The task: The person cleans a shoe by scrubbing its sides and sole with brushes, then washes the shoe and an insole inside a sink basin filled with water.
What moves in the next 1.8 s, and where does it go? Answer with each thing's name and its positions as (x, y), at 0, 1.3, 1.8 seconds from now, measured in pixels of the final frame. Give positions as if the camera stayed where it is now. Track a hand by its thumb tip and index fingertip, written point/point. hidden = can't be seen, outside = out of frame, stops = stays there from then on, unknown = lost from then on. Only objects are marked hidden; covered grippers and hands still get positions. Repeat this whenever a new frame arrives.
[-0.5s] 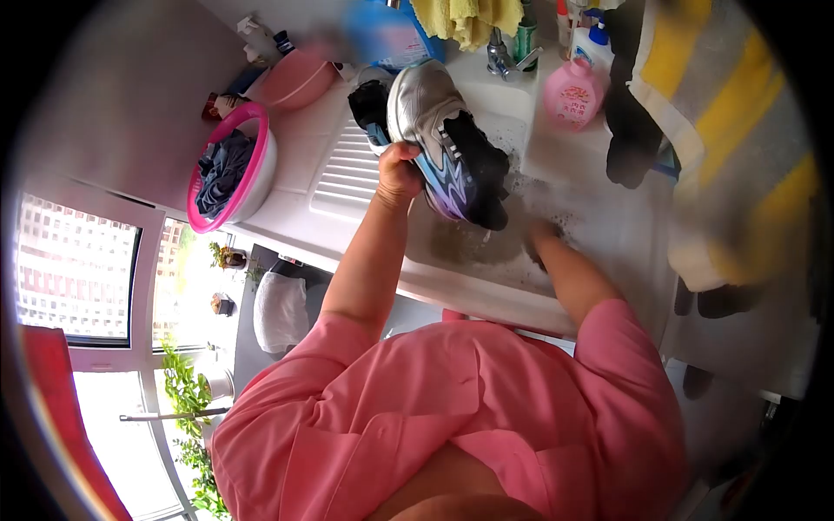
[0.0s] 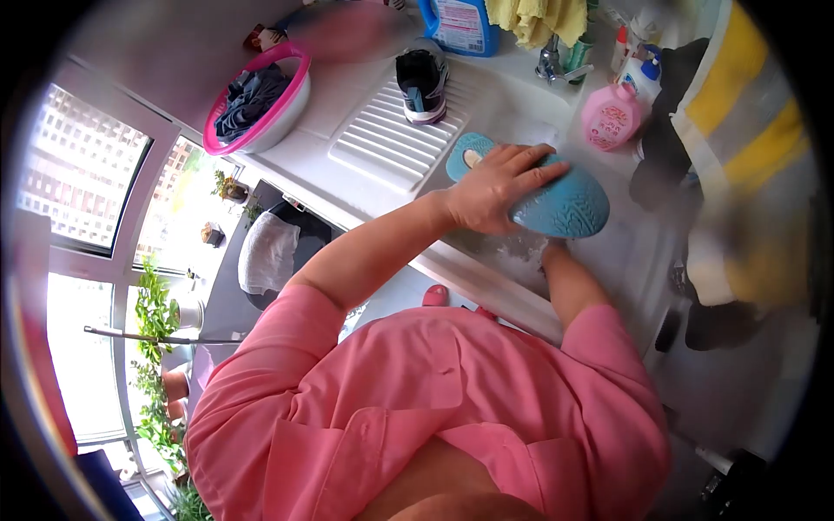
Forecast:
sneaker with blue sole: (534, 189) (483, 155) (472, 165)
wooden brush with pink bristles: hidden (545, 197) (525, 139)
left hand: (528, 216)/(563, 159) (488, 178)/(455, 131) (485, 175)/(447, 140)
right hand: (527, 242)/(531, 233) (548, 226)/(554, 230) (531, 167)/(541, 160)

